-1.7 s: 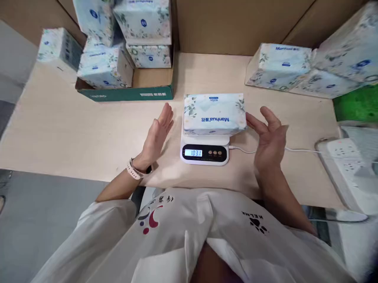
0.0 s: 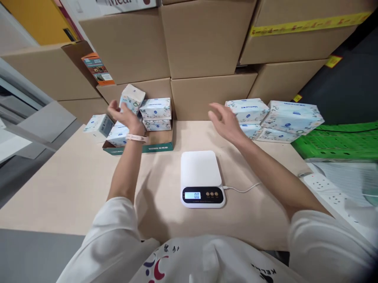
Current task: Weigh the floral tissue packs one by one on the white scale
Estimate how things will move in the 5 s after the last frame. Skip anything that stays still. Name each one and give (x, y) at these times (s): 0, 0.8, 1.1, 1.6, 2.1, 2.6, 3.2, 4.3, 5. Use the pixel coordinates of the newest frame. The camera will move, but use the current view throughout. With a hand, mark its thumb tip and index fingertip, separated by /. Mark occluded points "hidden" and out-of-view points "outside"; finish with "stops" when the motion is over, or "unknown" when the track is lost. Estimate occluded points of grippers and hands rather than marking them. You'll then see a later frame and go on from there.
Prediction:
floral tissue pack: (132, 99) (126, 86) (187, 143) (201, 161) stops
left hand: (120, 103)/(119, 97) (112, 95)/(120, 96) (166, 146)/(175, 132) (186, 165)/(184, 145) (161, 160)/(167, 143) unknown
right hand: (213, 114)/(213, 106) (125, 69)/(131, 86) (213, 140)/(207, 121) (222, 157)/(212, 146) (263, 153)/(247, 140) (272, 157)/(243, 143) (262, 160)/(239, 145) (247, 165)/(228, 151) (240, 162)/(229, 152)

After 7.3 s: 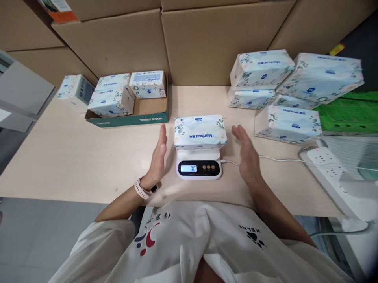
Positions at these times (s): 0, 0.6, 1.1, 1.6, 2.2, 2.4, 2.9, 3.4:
floral tissue pack: (200, 132) (200, 132) (200, 132) (200, 132) (200, 132) (200, 132) (201, 131) (335, 103)
left hand: (163, 145)/(164, 123) (151, 137)/(166, 122) (147, 137)/(166, 124) (147, 137)/(167, 126) (151, 138)/(169, 126) (154, 139)/(169, 125) unknown
right hand: (245, 145)/(238, 125) (273, 143)/(246, 132) (276, 143)/(244, 136) (279, 146)/(242, 134) (244, 154)/(232, 131) (233, 154)/(227, 130) (226, 141)/(223, 115) outside/(364, 92)

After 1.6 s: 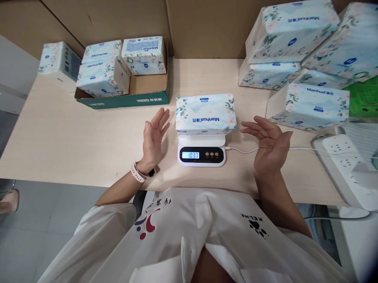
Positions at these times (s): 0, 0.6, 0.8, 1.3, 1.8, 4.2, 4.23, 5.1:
floral tissue pack: (206, 114) (206, 114) (206, 114) (206, 114) outside (346, 92) stops
floral tissue pack: (144, 55) (144, 55) (144, 55) (144, 55) (144, 55) (152, 74) (153, 73) (175, 62)
left hand: (144, 119)/(167, 107) (148, 120)/(169, 107) (152, 122)/(169, 106) unknown
right hand: (297, 132)/(252, 118) (253, 140)/(242, 114) (242, 141)/(235, 113) (234, 125)/(234, 95) outside (163, 58)/(168, 56) (164, 61)/(169, 59) (222, 32)/(200, 14)

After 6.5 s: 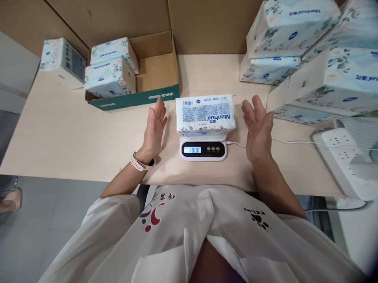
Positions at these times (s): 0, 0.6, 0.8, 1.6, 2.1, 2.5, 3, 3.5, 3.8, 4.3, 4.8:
floral tissue pack: (206, 115) (206, 115) (206, 115) (206, 115) (217, 106) outside hidden hidden hidden hidden hidden
floral tissue pack: (109, 79) (109, 79) (109, 79) (109, 79) (109, 79) (109, 79) (109, 79) (110, 81) (116, 79) (129, 19) (205, 113)
left hand: (149, 106)/(162, 95) (148, 105)/(164, 93) (149, 105)/(166, 93) (153, 108)/(169, 96) (189, 118)/(196, 89) outside/(346, 78) unknown
right hand: (270, 112)/(251, 94) (276, 111)/(250, 92) (272, 112)/(246, 94) (263, 115)/(240, 99) (238, 122)/(236, 96) outside (267, 37)/(222, 42) (136, 69)/(146, 89) (127, 61)/(139, 83) (192, 30)/(176, 21) (243, 122)/(226, 108)

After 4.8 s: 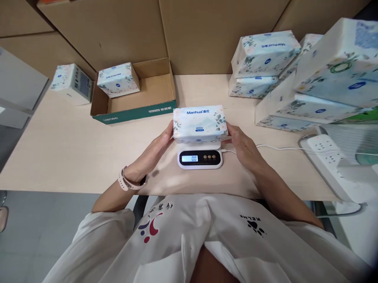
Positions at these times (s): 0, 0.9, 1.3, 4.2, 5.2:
floral tissue pack: (200, 124) (315, 30) stops
floral tissue pack: (119, 80) (119, 80) (119, 80) (137, 47) (199, 119)
left hand: (167, 128)/(183, 116) (144, 122)/(169, 117) (146, 122)/(170, 117) (105, 30)/(127, 35) (156, 129)/(165, 112)
right hand: (233, 131)/(219, 119) (263, 127)/(237, 115) (258, 129)/(232, 121) unknown

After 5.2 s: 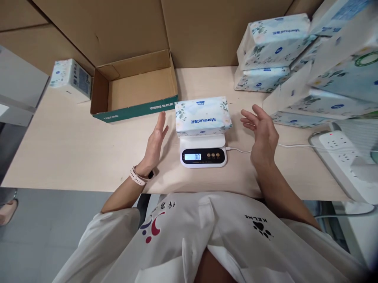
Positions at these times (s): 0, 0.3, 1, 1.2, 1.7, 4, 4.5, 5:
floral tissue pack: (70, 79) (70, 79) (70, 79) (70, 79) (70, 79) (70, 79) (66, 77) (54, 68)
left hand: (157, 128)/(166, 109) (147, 123)/(167, 109) (149, 122)/(170, 112) (150, 123)/(171, 112) (151, 124)/(172, 112) (118, 27)/(108, 7) (82, 77)/(70, 59) (32, 83)/outside
right hand: (260, 121)/(249, 107) (268, 125)/(248, 111) (267, 123)/(244, 113) (267, 122)/(244, 114) (270, 123)/(243, 113) unknown

